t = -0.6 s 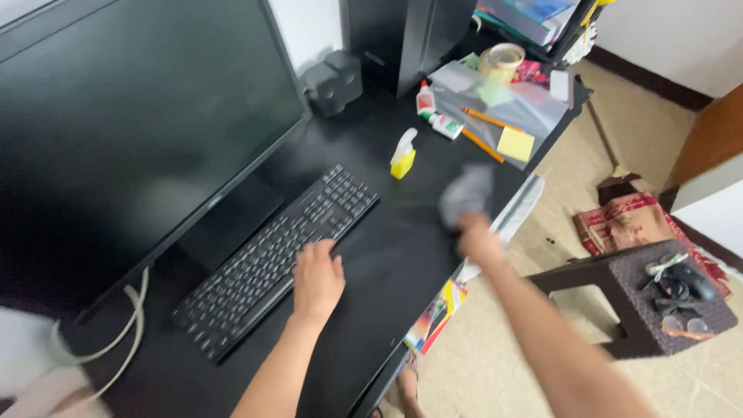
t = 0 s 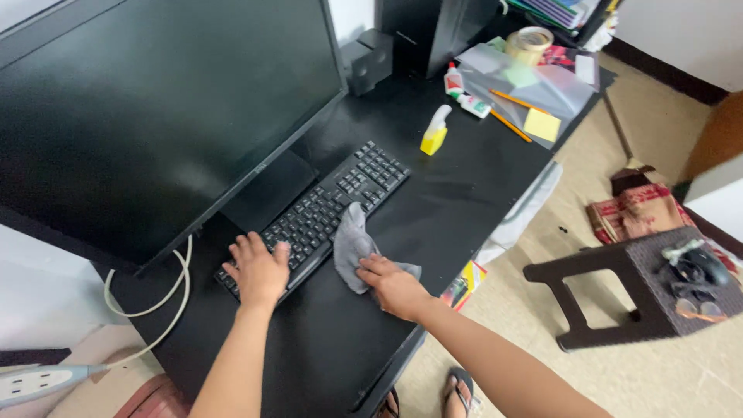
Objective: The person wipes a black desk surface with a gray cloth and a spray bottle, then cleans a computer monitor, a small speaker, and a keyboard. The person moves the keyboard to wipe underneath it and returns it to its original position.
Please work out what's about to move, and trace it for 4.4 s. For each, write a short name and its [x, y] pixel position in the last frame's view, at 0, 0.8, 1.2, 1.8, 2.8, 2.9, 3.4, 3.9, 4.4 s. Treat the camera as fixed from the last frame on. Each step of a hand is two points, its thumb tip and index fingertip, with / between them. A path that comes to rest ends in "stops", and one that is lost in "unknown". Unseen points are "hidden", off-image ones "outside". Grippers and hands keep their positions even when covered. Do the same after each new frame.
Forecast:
gray cloth: [355, 247] [340, 204] [330, 263] [356, 283] [470, 178] [482, 218] [655, 96] [660, 7] outside
left hand: [288, 249]/[252, 232] [249, 224]/[217, 212] [310, 258]/[256, 209] [314, 278]/[273, 219] [491, 170]/[491, 133] [521, 155]/[525, 120] [555, 120]/[549, 89] [554, 60]/[544, 36] [543, 44]/[528, 25]
right hand: [378, 292]/[360, 273] [356, 204]/[346, 188] [364, 297]/[345, 274] [401, 307]/[376, 290] [480, 215]/[468, 203] [500, 217]/[491, 210] [678, 97]/[668, 90] [686, 12]/[674, 5] outside

